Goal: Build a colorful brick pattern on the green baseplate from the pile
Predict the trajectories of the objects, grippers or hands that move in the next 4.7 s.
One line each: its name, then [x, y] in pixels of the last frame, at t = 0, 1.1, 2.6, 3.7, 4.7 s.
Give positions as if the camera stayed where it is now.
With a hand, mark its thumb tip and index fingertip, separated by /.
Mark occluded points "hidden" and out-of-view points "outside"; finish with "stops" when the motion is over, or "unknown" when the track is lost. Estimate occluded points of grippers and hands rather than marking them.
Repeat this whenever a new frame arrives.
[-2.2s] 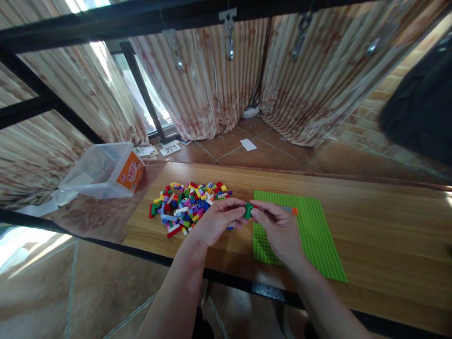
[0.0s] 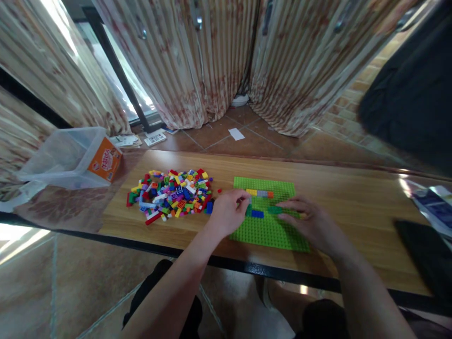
long green brick: [275, 210] [269, 214] [268, 215] [272, 217] [272, 218]
left hand: [248, 202]/[253, 201] [260, 217]/[270, 200] [261, 212]/[272, 195] [264, 213]/[271, 203] [266, 221]/[271, 206]
right hand: [278, 214]/[274, 208] [273, 216]/[268, 213] [271, 216]/[265, 213] [276, 212]/[273, 218] [276, 215]/[276, 217]

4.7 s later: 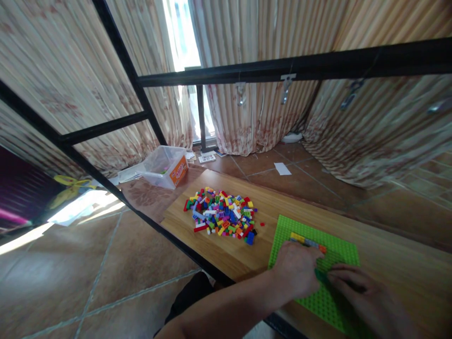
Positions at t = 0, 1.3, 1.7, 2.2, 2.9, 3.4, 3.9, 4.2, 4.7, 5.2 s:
long green brick: [322, 277] [321, 272] [320, 273] [320, 271] [319, 272] [315, 269] [314, 269] [313, 270] [319, 273] [319, 273]
left hand: [316, 277]/[325, 262] [309, 267]/[324, 258] [309, 266]/[323, 260] [308, 267]/[321, 263] [307, 269]/[321, 265] [308, 273]/[322, 264] [309, 272]/[319, 269] [309, 271]/[319, 269] [286, 234]/[295, 223] [284, 241]/[291, 229]
right hand: [329, 275]/[328, 278] [330, 276]/[325, 276] [329, 275]/[325, 276] [329, 276]/[324, 275] [329, 276]/[325, 276] [322, 276]/[314, 268] [319, 273]/[313, 270] [319, 273]/[313, 269] [341, 264]/[335, 262] [344, 259]/[337, 260]

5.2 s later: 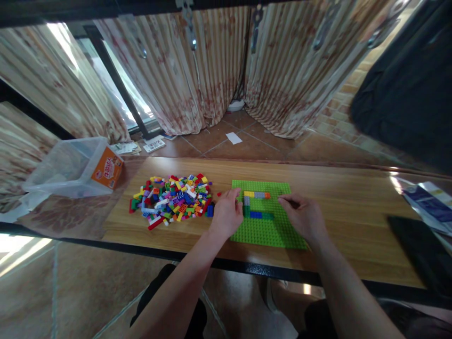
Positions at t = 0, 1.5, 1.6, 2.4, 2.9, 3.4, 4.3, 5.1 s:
left hand: [238, 204]/[242, 192] [246, 212]/[248, 198] [247, 213]/[247, 198] [256, 219]/[248, 200] [243, 208]/[240, 192] [166, 200]/[171, 190] [169, 191]/[178, 185] [252, 204]/[254, 199]
right hand: [280, 200]/[277, 202] [268, 199]/[268, 199] [267, 199]/[267, 197] [260, 206]/[259, 197] [261, 206]/[259, 198] [262, 204]/[260, 196] [261, 196]/[260, 191] [268, 204]/[263, 191]

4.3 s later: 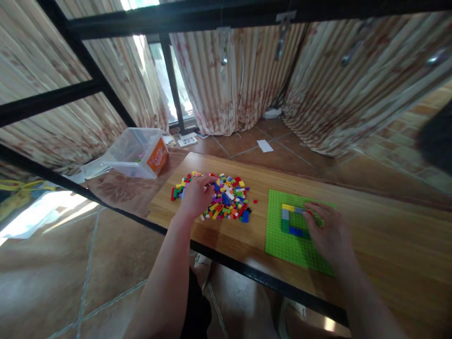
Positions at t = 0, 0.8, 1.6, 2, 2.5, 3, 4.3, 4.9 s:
small blue brick: hidden [299, 223] [319, 220] [311, 218] [310, 220] [312, 221] hidden [312, 221]
left hand: [211, 187]/[219, 183] [299, 219]/[300, 214] [295, 214]/[298, 208] [301, 223]/[302, 217] [304, 224]/[306, 218] [308, 229]/[311, 218] [311, 230]/[313, 222] [307, 230]/[312, 218]
right hand: [305, 213]/[302, 207] [319, 224]/[314, 208] [318, 225]/[315, 216] [312, 224]/[308, 212] [315, 219]/[310, 211] [317, 217]/[311, 210] [315, 217]/[311, 209] [324, 218]/[320, 210]

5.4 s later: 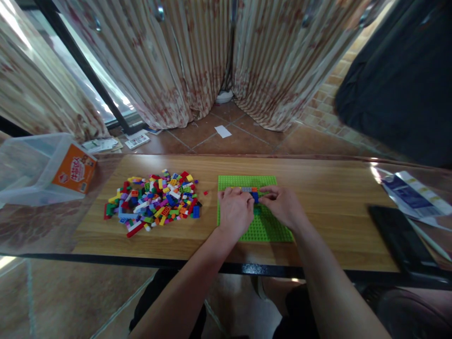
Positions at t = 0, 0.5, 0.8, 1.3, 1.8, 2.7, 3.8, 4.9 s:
small orange brick: hidden hidden hidden hidden hidden hidden [181, 218] [258, 202]
left hand: [252, 200]/[251, 204] [250, 198]/[250, 205] [250, 198]/[250, 205] [249, 198]/[250, 205] [243, 192]/[246, 198] [138, 173]/[145, 175] [144, 179]/[150, 185] [229, 202]/[232, 200]
right hand: [261, 199]/[258, 192] [261, 200]/[257, 193] [261, 200]/[257, 193] [260, 200]/[256, 193] [263, 194]/[261, 191] [200, 216]/[198, 213] [185, 220]/[182, 215] [260, 205]/[256, 202]

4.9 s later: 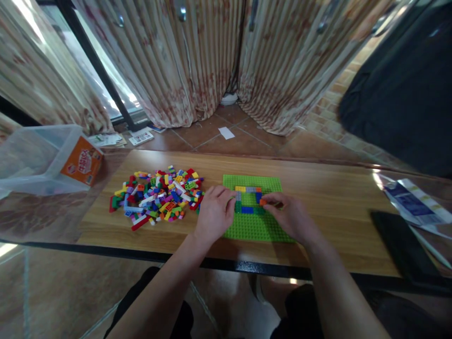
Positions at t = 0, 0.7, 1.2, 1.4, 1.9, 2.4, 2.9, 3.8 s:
left hand: [234, 199]/[237, 198] [252, 213]/[257, 198] [254, 212]/[259, 196] [254, 213]/[259, 197] [255, 213]/[259, 196] [256, 213]/[261, 196] [254, 211]/[260, 195] [259, 216]/[262, 210]

